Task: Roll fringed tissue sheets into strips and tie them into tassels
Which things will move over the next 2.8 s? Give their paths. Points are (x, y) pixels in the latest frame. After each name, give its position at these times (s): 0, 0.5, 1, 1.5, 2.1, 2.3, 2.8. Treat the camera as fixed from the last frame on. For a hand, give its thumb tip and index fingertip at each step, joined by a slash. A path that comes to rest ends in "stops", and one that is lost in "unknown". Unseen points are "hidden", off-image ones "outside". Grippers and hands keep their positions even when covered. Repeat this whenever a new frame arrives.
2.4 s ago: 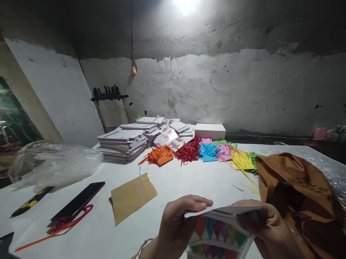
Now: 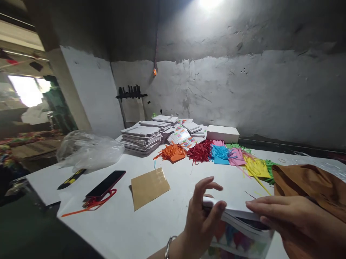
white box with colorful tassel print: (238, 232) (251, 242) (254, 244) (253, 244) (248, 239) (248, 238) (245, 241)
left hand: (223, 204)/(215, 183) (255, 229)/(267, 225) (251, 213)/(260, 212) (255, 220)/(266, 218) (270, 236)/(279, 235) (271, 238)/(277, 236) (273, 239)/(279, 251)

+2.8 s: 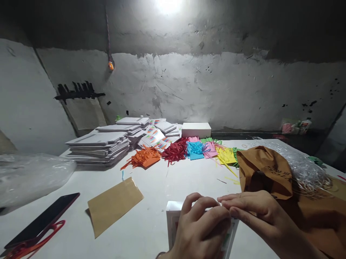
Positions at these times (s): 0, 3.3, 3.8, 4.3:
white box with colorful tassel print: (204, 232) hidden (213, 226) (196, 224)

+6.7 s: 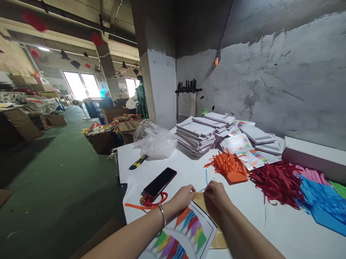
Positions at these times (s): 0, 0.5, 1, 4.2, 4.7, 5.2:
white box with colorful tassel print: (181, 236) (179, 237) outside hidden hidden hidden
left hand: (199, 194)/(197, 193) (198, 187)/(198, 191) (252, 253)/outside unknown
right hand: (202, 189)/(204, 188) (223, 198)/(223, 201) outside unknown

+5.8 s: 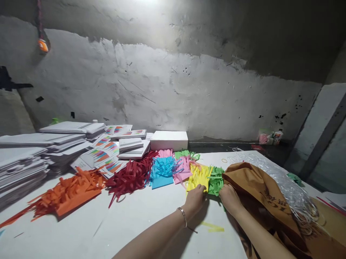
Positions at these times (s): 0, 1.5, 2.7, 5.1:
green fringed tissue sheet: hidden (221, 184) (214, 187) outside
left hand: (208, 198)/(206, 192) (208, 195)/(207, 192) (209, 192)/(208, 188) (220, 183)/(220, 181)
right hand: (216, 194)/(218, 190) (206, 199)/(207, 195) (211, 198)/(212, 196) (317, 238)/(312, 239)

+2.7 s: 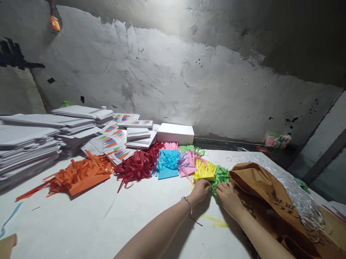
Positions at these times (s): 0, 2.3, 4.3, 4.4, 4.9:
green fringed tissue sheet: (218, 183) outside outside outside outside
left hand: (214, 187)/(212, 183) (231, 181)/(230, 179) unknown
right hand: (215, 193)/(217, 192) outside/(335, 249) outside outside outside

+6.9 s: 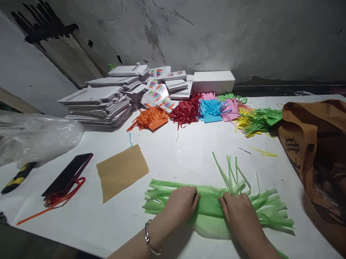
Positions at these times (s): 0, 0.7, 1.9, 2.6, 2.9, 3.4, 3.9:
left hand: (199, 194)/(194, 204) (156, 188)/(170, 179) (194, 203)/(193, 207) (192, 209)/(194, 216) (191, 209)/(196, 212) (197, 209)/(198, 216) (194, 206)/(197, 210)
right hand: (222, 196)/(224, 207) (219, 217)/(210, 210) (217, 215)/(209, 213) (224, 206)/(222, 213) (220, 204)/(216, 208) (213, 211)/(206, 218) (221, 200)/(220, 210)

